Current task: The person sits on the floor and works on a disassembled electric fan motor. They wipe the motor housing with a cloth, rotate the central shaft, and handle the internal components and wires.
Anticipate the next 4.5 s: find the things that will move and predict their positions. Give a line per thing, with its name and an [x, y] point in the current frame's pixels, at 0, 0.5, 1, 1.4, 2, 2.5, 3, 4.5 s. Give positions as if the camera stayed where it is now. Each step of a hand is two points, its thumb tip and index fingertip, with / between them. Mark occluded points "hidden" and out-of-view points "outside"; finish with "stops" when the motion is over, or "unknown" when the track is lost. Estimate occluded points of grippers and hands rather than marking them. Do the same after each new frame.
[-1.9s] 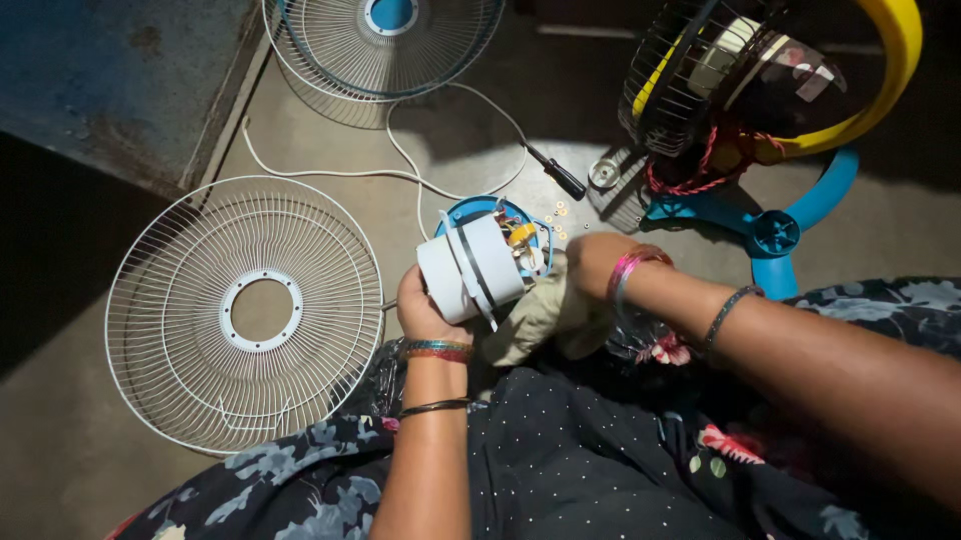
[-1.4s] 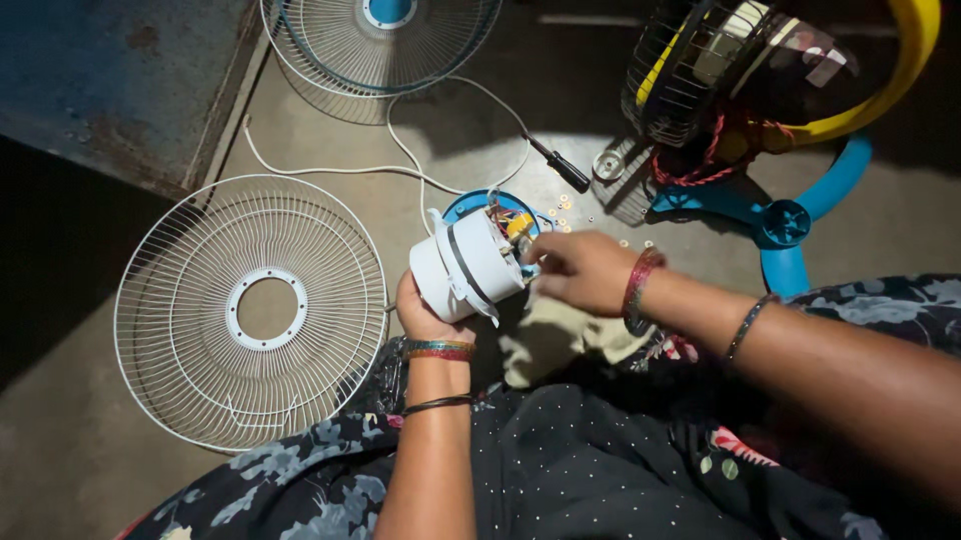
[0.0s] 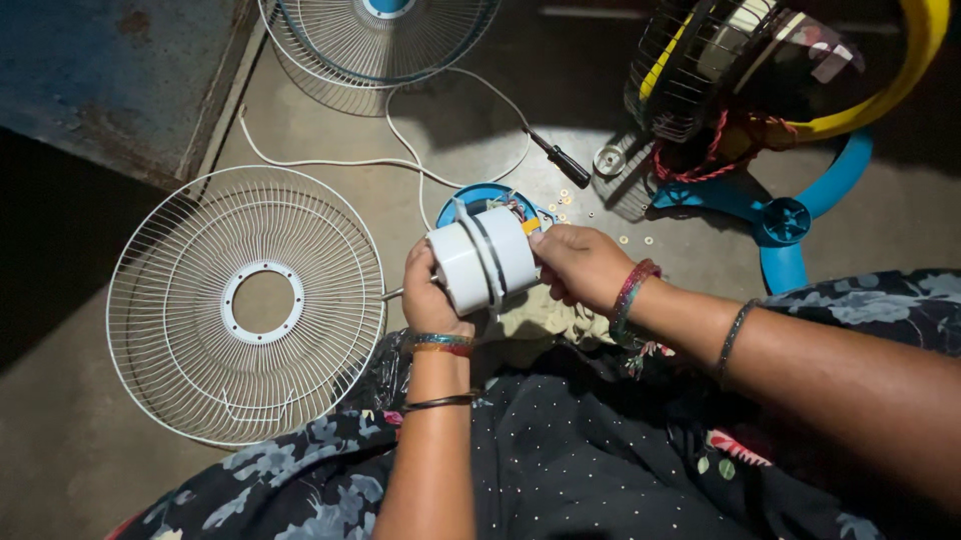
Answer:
white fan motor with metal shaft: [482, 260] [498, 244] [514, 232] [517, 231] [530, 223] [539, 228] [539, 228] [507, 263]
beige wiping cloth: [548, 320] [548, 320] [548, 320] [548, 320] [548, 320] [548, 320] [548, 320] [565, 294]
left hand: [427, 248]/[438, 230] [516, 246]/[456, 225] [518, 261]/[467, 212] [525, 266]/[471, 218] [477, 246]/[442, 213] [474, 242]/[467, 219] [494, 230]/[472, 239] [477, 271]/[499, 239]
right hand: [531, 236]/[539, 265] [506, 241]/[512, 229] [508, 264]/[523, 218] [503, 252]/[532, 218] [573, 190]/[540, 220] [588, 190]/[545, 223] [590, 196]/[545, 220] [587, 307]/[592, 290]

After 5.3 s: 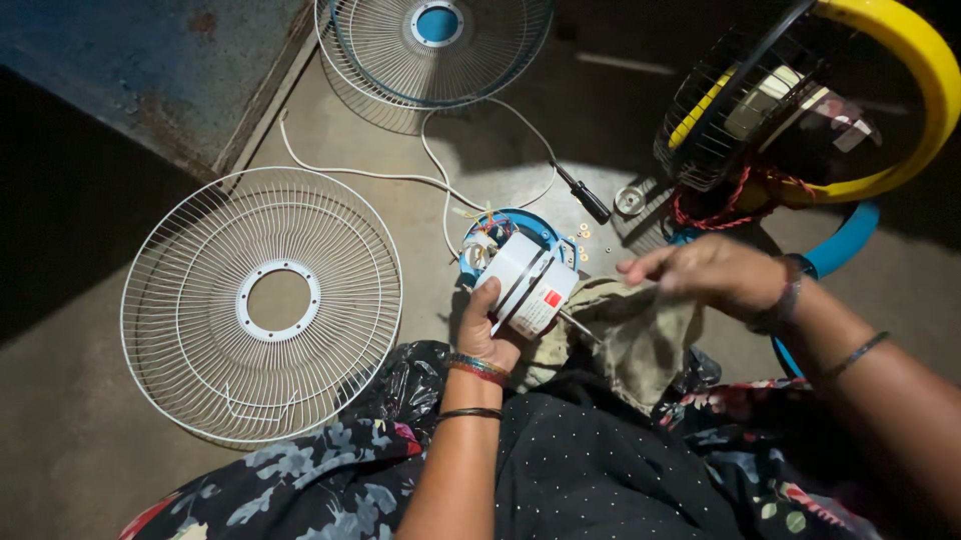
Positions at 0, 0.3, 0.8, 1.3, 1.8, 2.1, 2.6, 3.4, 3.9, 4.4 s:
white fan motor with metal shaft: [526, 285] [541, 295] [545, 285] [527, 289] [523, 302] [524, 296] [532, 301] [528, 297] [532, 299] [533, 305]
beige wiping cloth: [634, 330] [642, 275] [588, 296] [573, 319] [612, 293] [610, 293] [613, 295] [610, 296] stops
left hand: [493, 281]/[509, 256] [495, 279]/[517, 261] [504, 280]/[534, 263] [497, 274]/[506, 258] [504, 283]/[509, 261] [498, 279]/[510, 260] [515, 282]/[513, 257] [512, 282]/[510, 259] [515, 280]/[514, 258] [517, 285]/[517, 263]
right hand: [661, 284]/[683, 296] [667, 246]/[651, 219] [587, 278]/[573, 237] [578, 300]/[557, 265] [592, 304]/[552, 284] [607, 306]/[559, 277] [600, 326]/[555, 284] [609, 314]/[565, 282] [609, 308]/[562, 282] [601, 329]/[553, 288]

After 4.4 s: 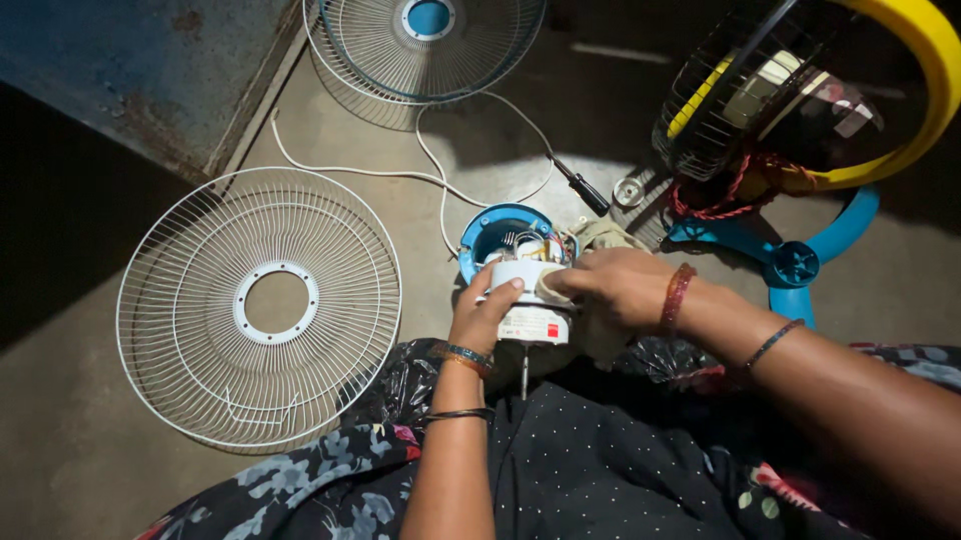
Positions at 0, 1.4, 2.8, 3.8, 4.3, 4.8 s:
white fan motor with metal shaft: [530, 301] [524, 293] [527, 301] [521, 291] [517, 290] [514, 287]
left hand: [513, 282]/[512, 260] [503, 275]/[514, 254] [497, 279]/[515, 262] [486, 271]/[510, 262] [479, 268]/[505, 264] [474, 267]/[502, 260]
right hand: [598, 324]/[549, 284] [599, 296]/[561, 260] [593, 303]/[558, 274] [591, 312]/[556, 274] [591, 296]/[562, 268] [598, 288]/[561, 257]

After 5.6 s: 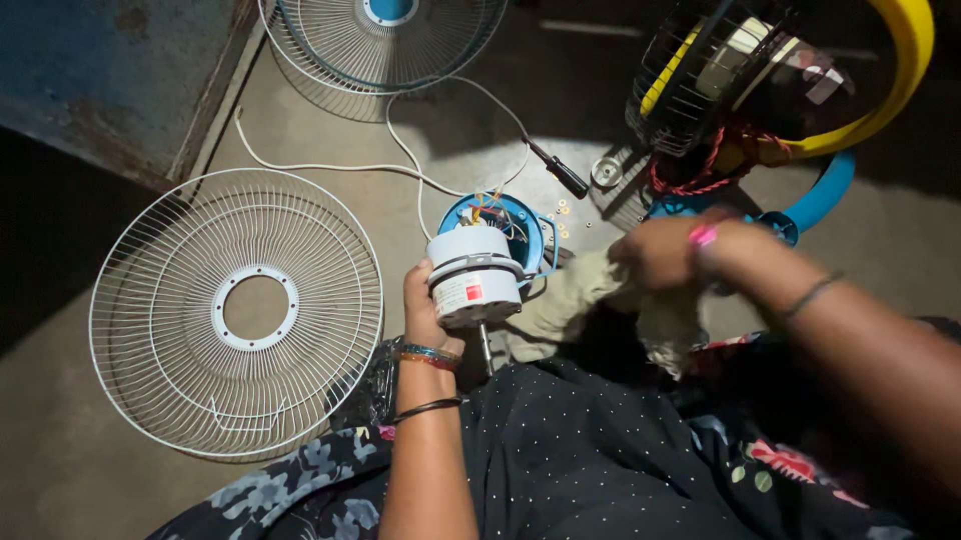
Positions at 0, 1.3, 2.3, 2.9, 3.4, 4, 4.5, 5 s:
white fan motor with metal shaft: [473, 274] [472, 289] [487, 283] [490, 277] [497, 265] stops
beige wiping cloth: [616, 300] [710, 245] stops
round blue motor housing: [493, 237] [493, 237] [505, 233] [488, 261] stops
left hand: [423, 261]/[460, 248] [423, 265]/[467, 260] [437, 255]/[492, 262] [440, 249]/[496, 248] [459, 246]/[489, 252] [497, 263]/[495, 275] [492, 279]/[483, 272] [488, 285]/[472, 268]
right hand: [634, 292]/[616, 268] [574, 243]/[559, 201] [544, 279]/[512, 248] [504, 246]/[483, 233] [495, 245]/[504, 228] [496, 246]/[520, 225] [500, 237]/[518, 248] [493, 241]/[522, 238]

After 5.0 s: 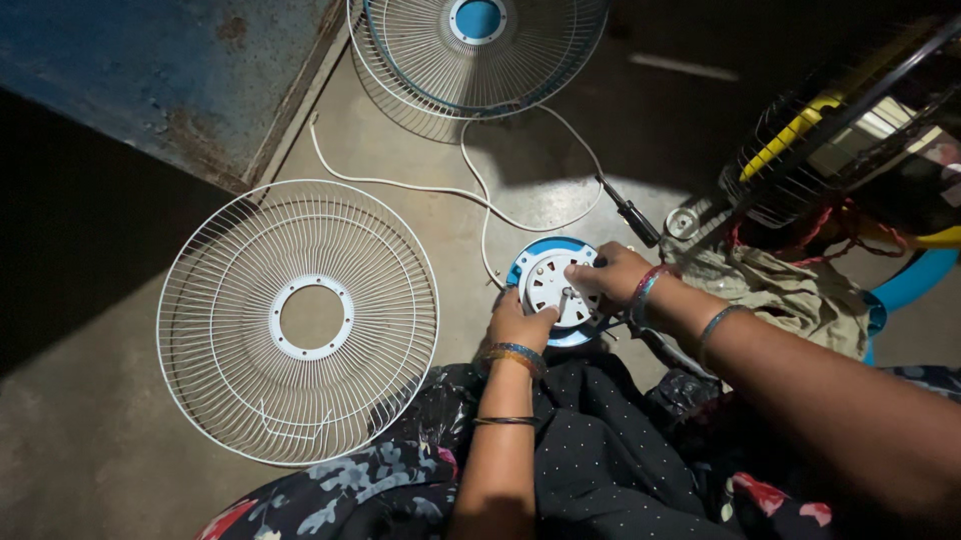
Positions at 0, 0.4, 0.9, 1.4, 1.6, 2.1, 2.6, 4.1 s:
left hand: [554, 311]/[537, 291] [553, 309]/[526, 286] [551, 306]/[518, 283] [547, 308]/[524, 287] [550, 310]/[535, 294] [559, 311]/[540, 299] [557, 309]/[536, 293] [529, 309]/[532, 299]
right hand: [565, 270]/[590, 267] [565, 270]/[594, 248] [573, 271]/[602, 259] [573, 280]/[603, 274] [571, 281]/[604, 269] [572, 280]/[604, 258] [571, 276]/[601, 257] [571, 291]/[572, 283]

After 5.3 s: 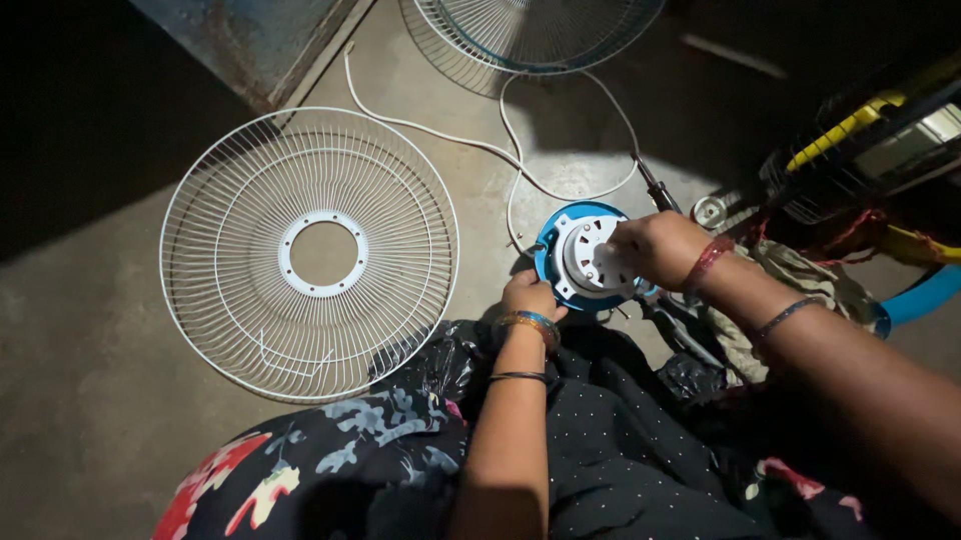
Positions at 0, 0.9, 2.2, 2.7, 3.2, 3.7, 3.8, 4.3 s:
white fan motor with metal shaft: [596, 255] [591, 254] [635, 230] [642, 224] [621, 236] [612, 246] [613, 246] [602, 256]
left hand: [547, 282]/[549, 271] [549, 279]/[553, 269] [558, 251]/[551, 229] [574, 262]/[560, 240] [578, 266]/[588, 244] [571, 244]/[578, 248] [573, 242]/[575, 249] [555, 258]/[553, 260]
right hand: [615, 255]/[615, 248] [605, 262]/[599, 235] [704, 192]/[689, 203] [721, 182]/[703, 196] [681, 201]/[667, 215] [637, 218]/[629, 229] [633, 224]/[627, 234] [614, 246]/[611, 243]

